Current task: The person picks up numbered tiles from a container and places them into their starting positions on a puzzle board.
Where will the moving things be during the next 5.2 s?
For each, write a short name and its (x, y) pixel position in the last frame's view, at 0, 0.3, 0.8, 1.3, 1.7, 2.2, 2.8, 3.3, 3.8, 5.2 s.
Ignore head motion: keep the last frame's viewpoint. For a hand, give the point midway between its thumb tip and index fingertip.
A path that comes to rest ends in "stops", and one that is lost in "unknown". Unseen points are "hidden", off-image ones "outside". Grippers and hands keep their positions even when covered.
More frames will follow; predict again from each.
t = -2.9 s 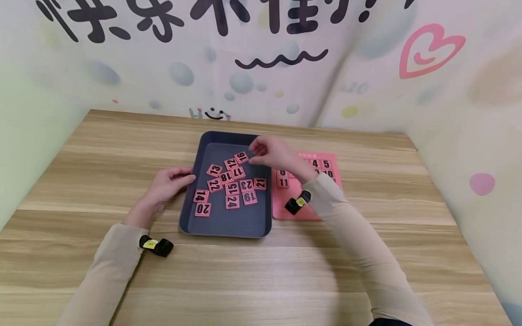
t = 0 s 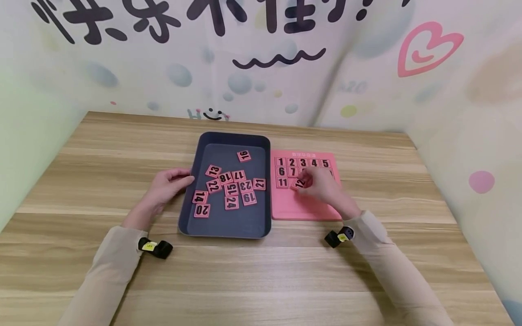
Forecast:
pink number 13 tile: (213, 171) (213, 171) (213, 171) (213, 171) (213, 171) (213, 171) (212, 171) (213, 170) (214, 160) (313, 185)
right hand: (297, 186) (297, 188) (298, 189) (297, 188) (278, 165) (226, 159) (211, 170) (213, 173) (214, 162) (310, 188)

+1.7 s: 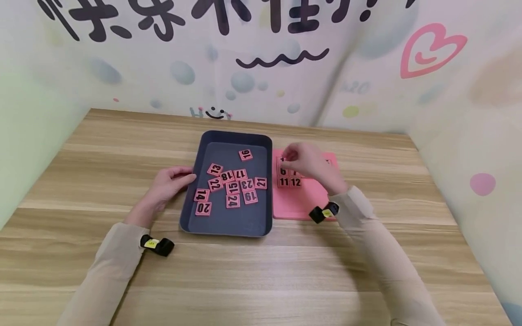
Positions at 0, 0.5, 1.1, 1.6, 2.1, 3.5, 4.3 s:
pink number 13 tile: (214, 169) (214, 169) (214, 170) (215, 169) (216, 159) (314, 185) (308, 183)
right hand: (280, 164) (228, 158) (213, 169) (215, 171) (216, 161) (312, 188) (311, 188)

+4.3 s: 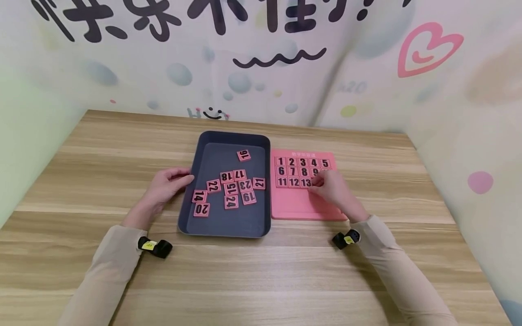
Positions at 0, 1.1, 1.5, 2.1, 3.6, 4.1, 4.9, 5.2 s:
pink number 14 tile: (199, 196) (199, 196) (199, 196) (199, 196) (201, 194) (208, 185) (284, 178) (303, 184)
right hand: (309, 188) (262, 163) (219, 170) (199, 190) (202, 195) (211, 185) (285, 180) (304, 186)

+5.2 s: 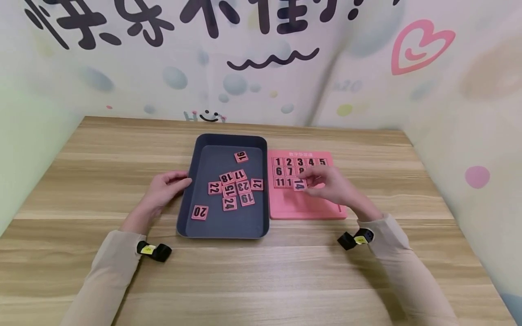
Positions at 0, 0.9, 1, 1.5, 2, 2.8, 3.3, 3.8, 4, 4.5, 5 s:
pink number 14 tile: (299, 184) (314, 194) (314, 193) (316, 191) (316, 187) (315, 182) stops
right hand: (301, 185) (315, 196) (315, 197) (315, 197) (317, 188) (318, 186) (303, 177) (260, 178) (251, 170) (238, 158) (232, 156)

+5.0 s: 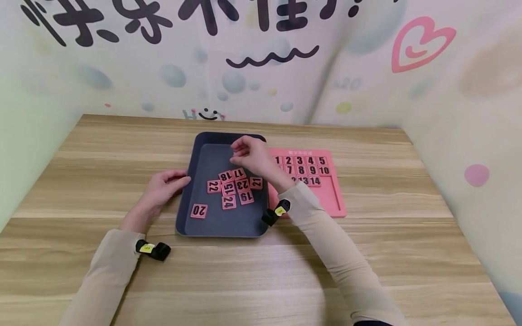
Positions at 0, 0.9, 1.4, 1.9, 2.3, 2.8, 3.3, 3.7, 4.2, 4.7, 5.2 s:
pink number 15 tile: (228, 188) (228, 188) (228, 189) (228, 189) (227, 190) (228, 188) (269, 174) (309, 183) (328, 186) stops
right hand: (231, 154) (224, 182) (224, 184) (228, 186) (227, 188) (227, 187) (268, 177) (308, 185) (325, 188) stops

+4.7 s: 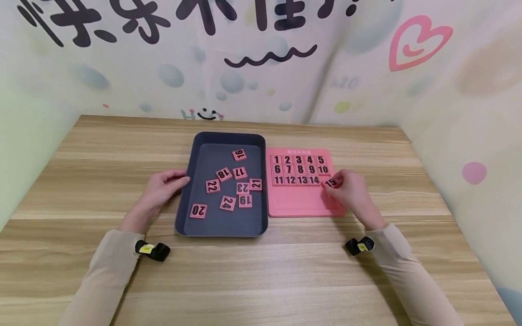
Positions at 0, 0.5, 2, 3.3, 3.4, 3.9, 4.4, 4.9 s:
pink number 16 tile: (239, 155) (239, 155) (239, 155) (241, 152) (249, 149) (280, 180) (286, 191) (280, 190)
right hand: (327, 186) (325, 186) (253, 148) (238, 152) (246, 151) (277, 182) (281, 194) (280, 192)

